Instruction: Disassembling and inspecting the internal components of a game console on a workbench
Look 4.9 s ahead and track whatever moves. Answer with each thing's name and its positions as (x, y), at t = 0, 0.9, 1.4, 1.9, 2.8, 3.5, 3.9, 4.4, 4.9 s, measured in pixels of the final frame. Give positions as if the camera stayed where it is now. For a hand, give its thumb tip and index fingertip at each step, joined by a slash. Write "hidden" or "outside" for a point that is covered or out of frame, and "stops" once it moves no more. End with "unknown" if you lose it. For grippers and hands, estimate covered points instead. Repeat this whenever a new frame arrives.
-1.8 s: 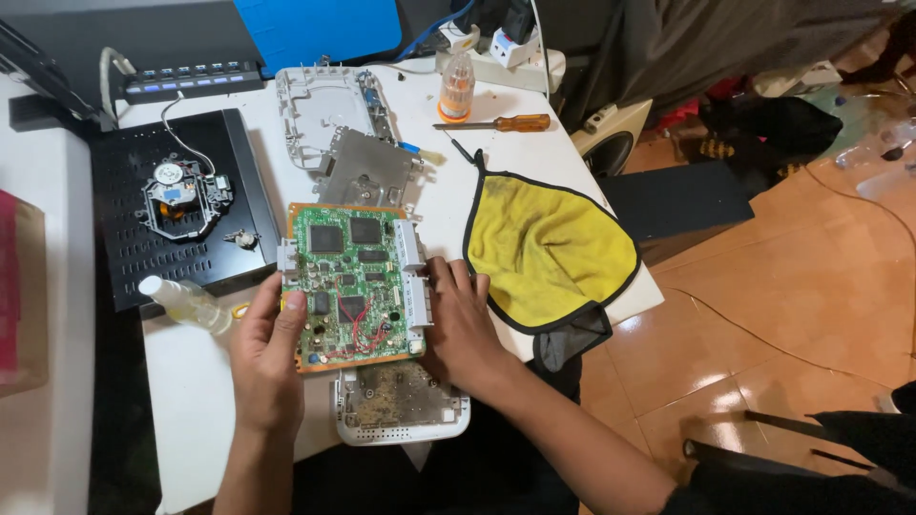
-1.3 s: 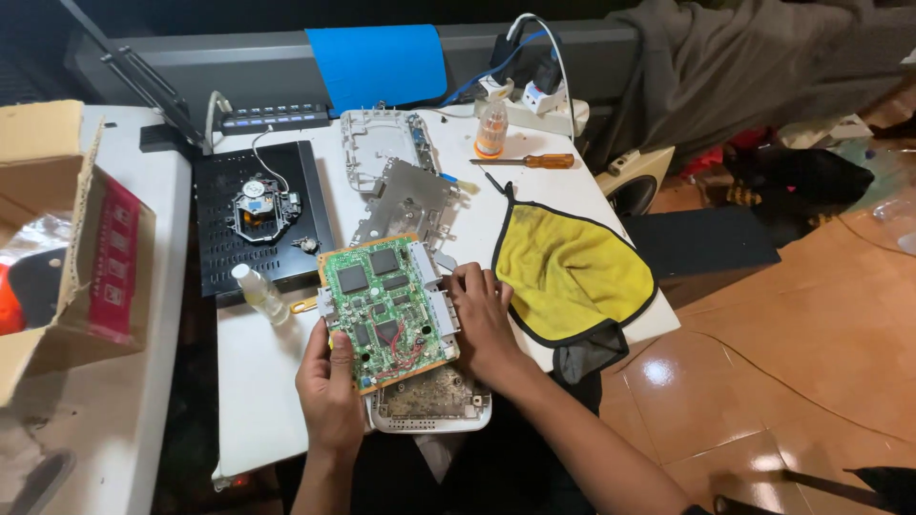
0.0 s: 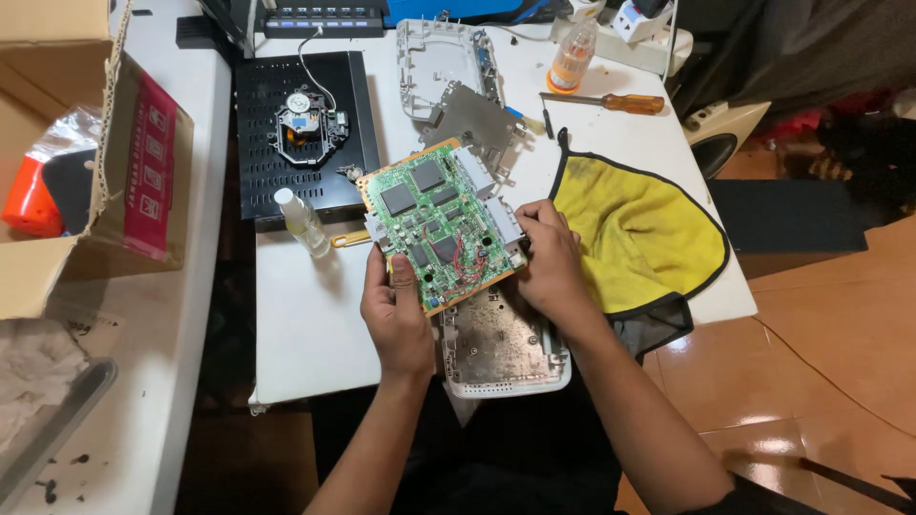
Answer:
green circuit board: (441, 227) (469, 243) (488, 263) (585, 193) (623, 199) stops
white vented console bottom shell: (504, 351) (504, 351) (504, 351) (504, 351) (504, 351) (504, 351) (482, 306) (483, 310) (486, 317)
small clear spray bottle: (303, 225) (303, 225) (303, 225) (303, 225) (303, 225) (371, 250) (397, 248) (429, 247) (448, 276)
tarnished metal shield plate: (497, 338) (504, 337) (501, 344) hidden hidden (680, 225) stops
left hand: (399, 263)/(385, 234) (419, 263)/(414, 226) (456, 275)/(434, 229) (446, 280)/(438, 246) (402, 277)/(394, 258) (387, 251)/(383, 212) (443, 256)/(489, 223) (441, 269)/(454, 192) (472, 280)/(503, 226)
right hand: (513, 256)/(506, 246) (543, 220)/(545, 206) (562, 219)/(564, 191) (647, 180)/(652, 169) (671, 188)/(698, 172) (530, 250)/(526, 243) (538, 229)/(532, 226) (540, 231)/(536, 229) (486, 247)/(485, 236)

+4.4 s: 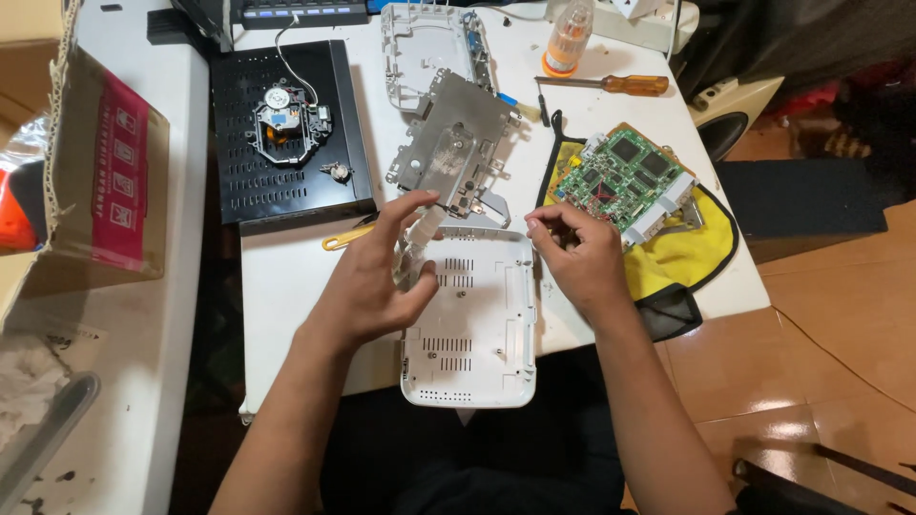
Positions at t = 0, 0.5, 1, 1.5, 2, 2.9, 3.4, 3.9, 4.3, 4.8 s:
white vented console bottom shell: (469, 318) (470, 332) (470, 325) (470, 309) (453, 299) (497, 284) (492, 274) (495, 255) (502, 239) (512, 238)
small clear spray bottle: (415, 249) (433, 280) hidden hidden hidden hidden hidden hidden hidden (398, 249)
left hand: (427, 273)/(436, 192) (458, 285)/(488, 228) (418, 274)/(472, 223) (401, 264)/(453, 221) (397, 256)/(439, 208) (408, 252)/(443, 210) (396, 241)/(412, 189) (421, 266)/(452, 219) (423, 294)/(475, 253) (388, 269)/(432, 222)
right hand: (534, 227)/(529, 225) (473, 249)/(473, 236) (538, 241)/(534, 232) (530, 230)/(522, 217) (500, 260)/(507, 233) (541, 235)/(524, 212) (548, 234)/(532, 205) (558, 226)/(545, 200) (571, 217)/(561, 195) (580, 212)/(572, 193)

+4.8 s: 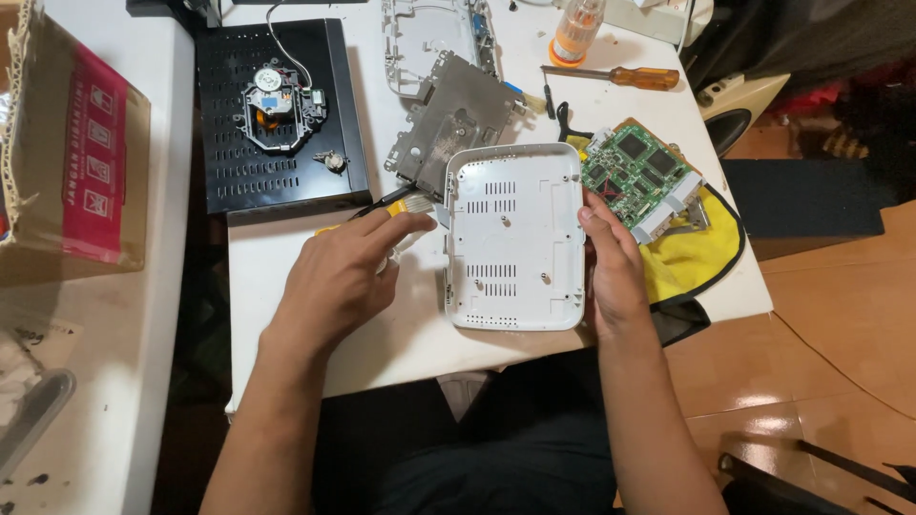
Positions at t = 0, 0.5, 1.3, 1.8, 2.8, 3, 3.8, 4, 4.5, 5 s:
white vented console bottom shell: (515, 236) (503, 254) (503, 260) (507, 259) (514, 262) (520, 261) (526, 256) (523, 259) (539, 244) (598, 224)
small clear spray bottle: (396, 246) (389, 231) (376, 203) (282, 220) (290, 219) stops
blue-handled brush: (520, 94) (520, 94) (520, 94) (520, 94) (520, 94) (520, 94) (520, 94) (520, 94) (520, 94) (544, 74)
yellow-handled brush: (391, 212) (391, 212) (391, 212) (391, 212) (391, 212) (391, 212) (406, 213) (413, 217) hidden hidden
left hand: (385, 266)/(433, 218) (372, 231)/(396, 180) (395, 214)/(376, 142) (291, 237)/(252, 188) (425, 197)/(436, 184) (402, 208)/(415, 189) (404, 228)/(419, 210) (409, 234)/(419, 216) (460, 184)/(467, 178) (537, 109)/(540, 103)
right hand: (586, 212)/(578, 190) (570, 220)/(555, 193) (570, 225)/(556, 197) (572, 224)/(561, 199) (576, 236)/(555, 192) (582, 238)/(536, 222) (580, 234)/(548, 216) (577, 234)/(545, 218) (609, 226)/(576, 208) (669, 249)/(636, 206)

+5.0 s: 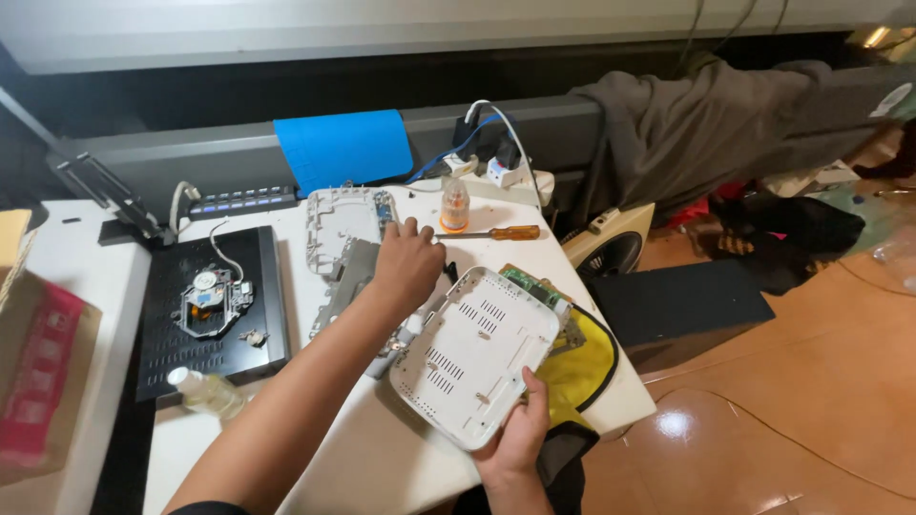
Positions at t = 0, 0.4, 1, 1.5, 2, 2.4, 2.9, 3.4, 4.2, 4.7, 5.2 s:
white vented console bottom shell: (474, 356) (476, 353) (463, 358) (405, 425) (395, 432) (391, 431) (383, 430) (380, 417) (373, 417) (378, 409) (371, 413)
blue-handled brush: (412, 250) (420, 238) (436, 215) (287, 451) (307, 379) (322, 381) (342, 391) (351, 413) (338, 387) (345, 390) (348, 394)
left hand: (428, 267)/(431, 261) (428, 260)/(433, 266) (429, 231)/(441, 214) (299, 442)/(319, 443) (336, 357)/(342, 354) (358, 378)/(340, 381) (368, 390)/(364, 393) (374, 399)/(363, 414) (363, 380)/(366, 372) (372, 396)/(374, 384) (369, 389)/(371, 388)
right hand: (528, 370)/(506, 335) (532, 368)/(510, 333) (515, 364)/(499, 346) (444, 386)/(422, 379) (431, 379)/(406, 386) (423, 380)/(399, 360) (421, 384)/(398, 361) (419, 387)/(410, 351) (422, 392)/(412, 355) (426, 388)/(416, 352) (417, 392)/(410, 353)

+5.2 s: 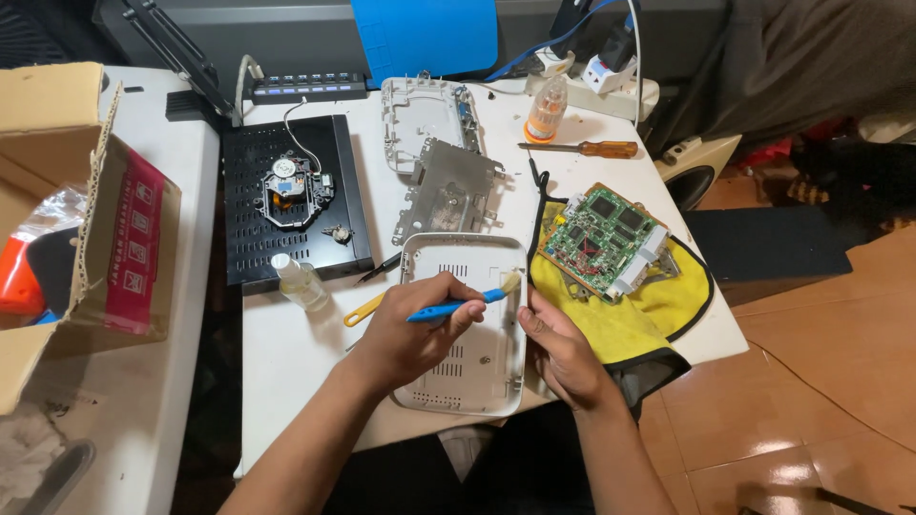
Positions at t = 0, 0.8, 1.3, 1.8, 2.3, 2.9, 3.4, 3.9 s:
white vented console bottom shell: (462, 326) (467, 319) (477, 306) (483, 297) (493, 290) stops
blue-handled brush: (461, 303) (446, 288) (458, 297) (460, 302) (463, 319) (472, 319) (482, 327) (487, 338)
left hand: (480, 300)/(476, 300) (469, 282)/(463, 295) (475, 290)/(490, 294) (467, 292)/(475, 308) (469, 300)/(480, 334) (490, 325)/(504, 321) (496, 330)/(507, 323) (504, 340)/(512, 339)
right hand: (517, 310)/(502, 270) (526, 305)/(509, 271) (542, 291)/(527, 266) (535, 290)/(526, 256) (548, 281)/(521, 262) (548, 290)/(521, 269) stops

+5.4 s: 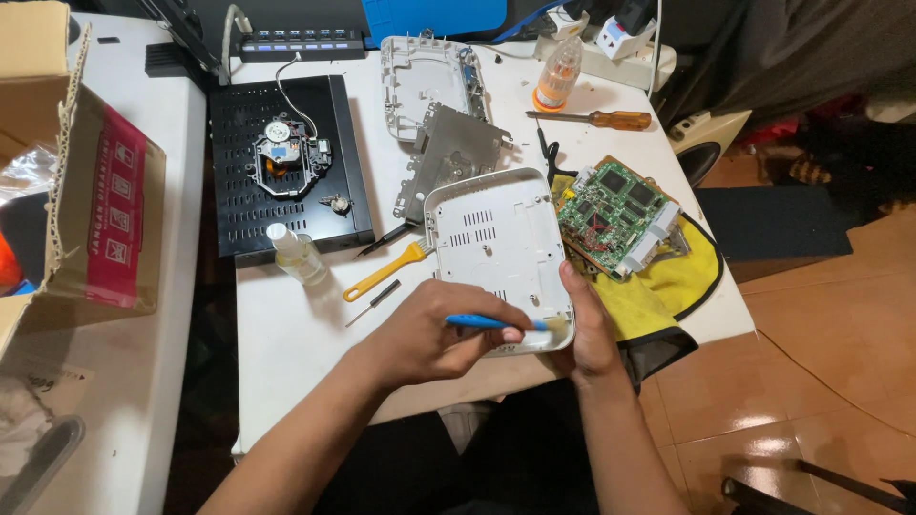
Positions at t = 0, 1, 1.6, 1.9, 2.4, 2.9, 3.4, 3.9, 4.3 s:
white vented console bottom shell: (499, 263) (500, 262) (499, 262) (496, 264) (505, 256) (505, 257) (510, 255) (509, 254) (516, 250)
blue-handled brush: (501, 323) (489, 300) (488, 291) (479, 289) (483, 302) (484, 314) (480, 306) (467, 281) (456, 281)
left hand: (523, 327)/(537, 328) (498, 304)/(525, 301) (503, 297)/(519, 283) (493, 285)/(501, 291) (501, 296)/(509, 306) (504, 307)/(500, 326) (500, 299)/(496, 314) (483, 292)/(461, 318) (482, 274)/(459, 294)
right hand: (556, 252)/(521, 248) (562, 257)/(528, 254) (558, 254)/(522, 249) (558, 255)/(522, 246) (568, 258)/(531, 244) (572, 261)/(536, 244) (580, 259)/(543, 241) (576, 255)/(538, 237) (581, 252)/(544, 233)

